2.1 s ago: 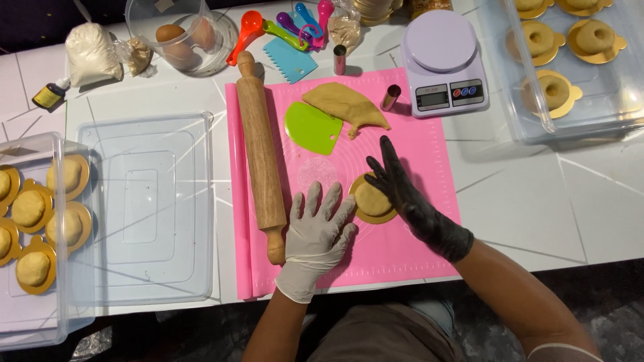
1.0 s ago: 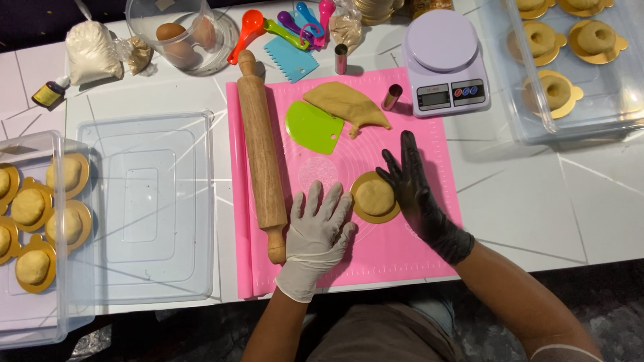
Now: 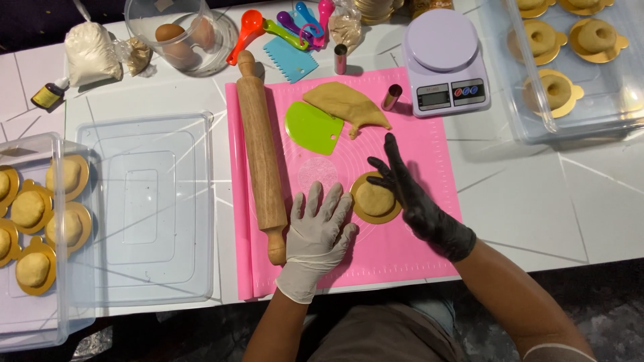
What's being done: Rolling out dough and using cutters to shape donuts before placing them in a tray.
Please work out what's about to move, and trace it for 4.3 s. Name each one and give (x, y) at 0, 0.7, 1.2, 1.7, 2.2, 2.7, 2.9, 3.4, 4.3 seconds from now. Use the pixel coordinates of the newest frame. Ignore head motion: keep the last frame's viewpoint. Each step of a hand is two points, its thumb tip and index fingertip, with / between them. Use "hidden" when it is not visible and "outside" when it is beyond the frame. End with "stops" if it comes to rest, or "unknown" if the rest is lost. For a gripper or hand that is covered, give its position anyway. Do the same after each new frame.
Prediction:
left hand: (355, 226)/(350, 195) (355, 226)/(351, 195) (351, 223)/(346, 195) (342, 216)/(340, 194) (343, 216)/(341, 195) (344, 219)/(340, 196) stops
right hand: (427, 225)/(395, 137) (422, 235)/(390, 148) (412, 225)/(374, 146) (402, 223)/(360, 158) (428, 235)/(378, 161) (363, 250)/(361, 190) (363, 248)/(361, 191) (366, 243)/(367, 187) (381, 262)/(361, 199)

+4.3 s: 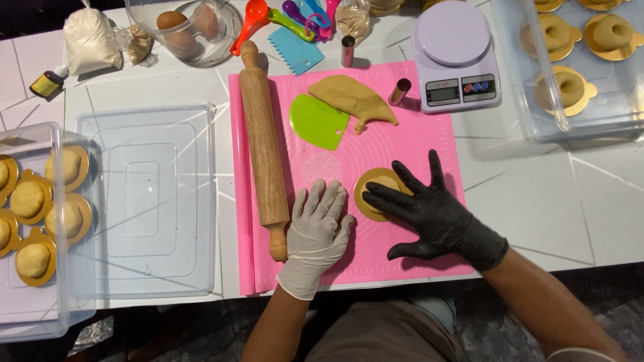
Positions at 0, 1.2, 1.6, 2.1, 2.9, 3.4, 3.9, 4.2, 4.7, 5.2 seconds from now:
right hand: (385, 258)/(367, 194) (395, 248)/(367, 194) (392, 250)/(366, 191) (445, 205)/(405, 139) (427, 220)/(388, 139) (446, 190)/(411, 125) (424, 188)/(395, 123) (423, 185)/(389, 124) (386, 232)/(381, 177) (375, 250)/(370, 191)

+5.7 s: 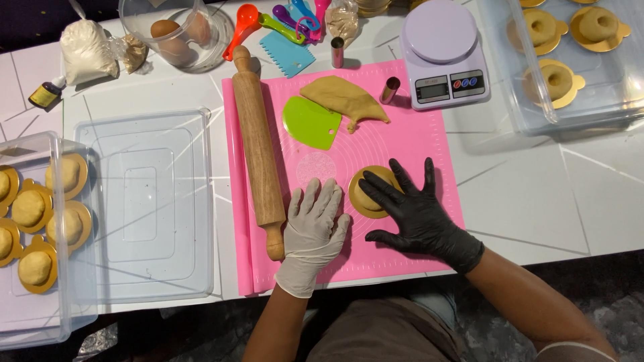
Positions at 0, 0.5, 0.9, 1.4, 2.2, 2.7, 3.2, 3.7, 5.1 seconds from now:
right hand: (365, 240)/(361, 185) (364, 249)/(359, 195) (366, 241)/(364, 183) (359, 249)/(355, 192) (370, 241)/(368, 184) (386, 231)/(387, 173) (367, 249)/(362, 194) (372, 244)/(370, 186) (368, 243)/(366, 187)

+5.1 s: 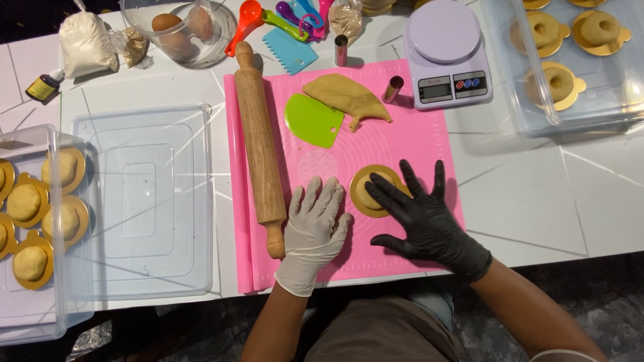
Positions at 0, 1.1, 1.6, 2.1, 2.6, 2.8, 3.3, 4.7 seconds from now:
metal tube cutter: (392, 89) (400, 92) (379, 186) (376, 189) stops
right hand: (369, 242)/(368, 186) (394, 101)/(392, 81) (383, 191)/(375, 176) (381, 193)/(377, 183) (380, 195)/(374, 184) (381, 196)/(374, 184) (383, 197)/(375, 187) (379, 201)/(376, 189)

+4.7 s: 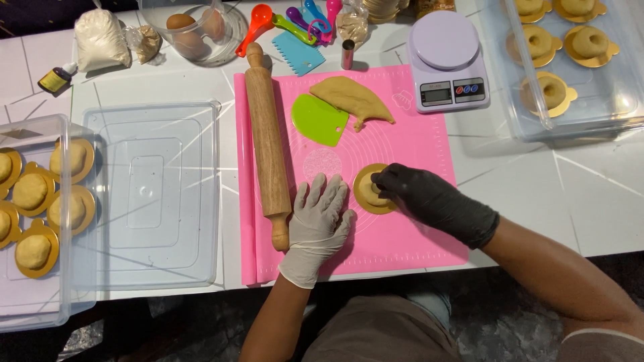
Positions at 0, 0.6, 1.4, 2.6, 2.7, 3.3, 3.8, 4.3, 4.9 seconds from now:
metal tube cutter: (376, 187) (379, 187) (378, 187) (379, 186) (378, 187) (379, 187) (382, 186) (380, 185) (392, 165)
right hand: (382, 199)/(378, 187) (395, 190)/(378, 189) (383, 205)/(387, 190) (395, 193)/(383, 192) (394, 193)/(382, 193) (385, 202)/(371, 178) (377, 207)/(375, 175) (383, 189)/(371, 174) (398, 162)/(388, 144)

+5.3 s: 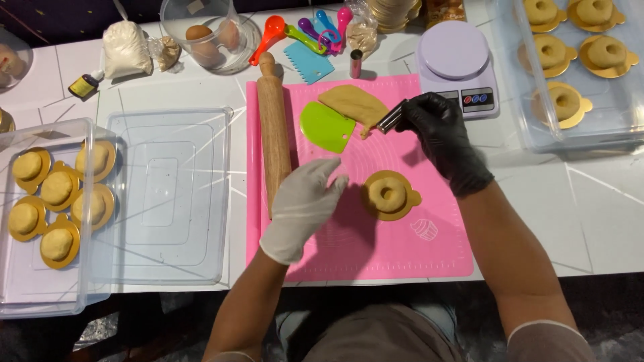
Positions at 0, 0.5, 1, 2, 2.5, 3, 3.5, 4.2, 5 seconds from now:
metal tube cutter: (392, 117) (377, 126) (375, 127) (411, 102) (415, 109) stops
small dough plug: hidden (363, 132) (358, 133) (323, 120) (310, 120) (313, 118) (317, 116) stops
left hand: (348, 181)/(344, 163) (372, 148)/(361, 123) (366, 143)/(358, 119) (325, 126)/(322, 112) (311, 124)/(306, 113) (327, 121)/(323, 110) (331, 152)/(327, 136) (361, 206)/(358, 183) (366, 211)/(361, 185)
right hand: (400, 107)/(403, 110) (388, 116)/(383, 123) (376, 125)/(374, 138) (403, 104)/(417, 100) (408, 112)/(413, 93) (411, 114)/(409, 90) (418, 150)/(419, 137) (409, 199)/(418, 184) (434, 209)/(432, 196)

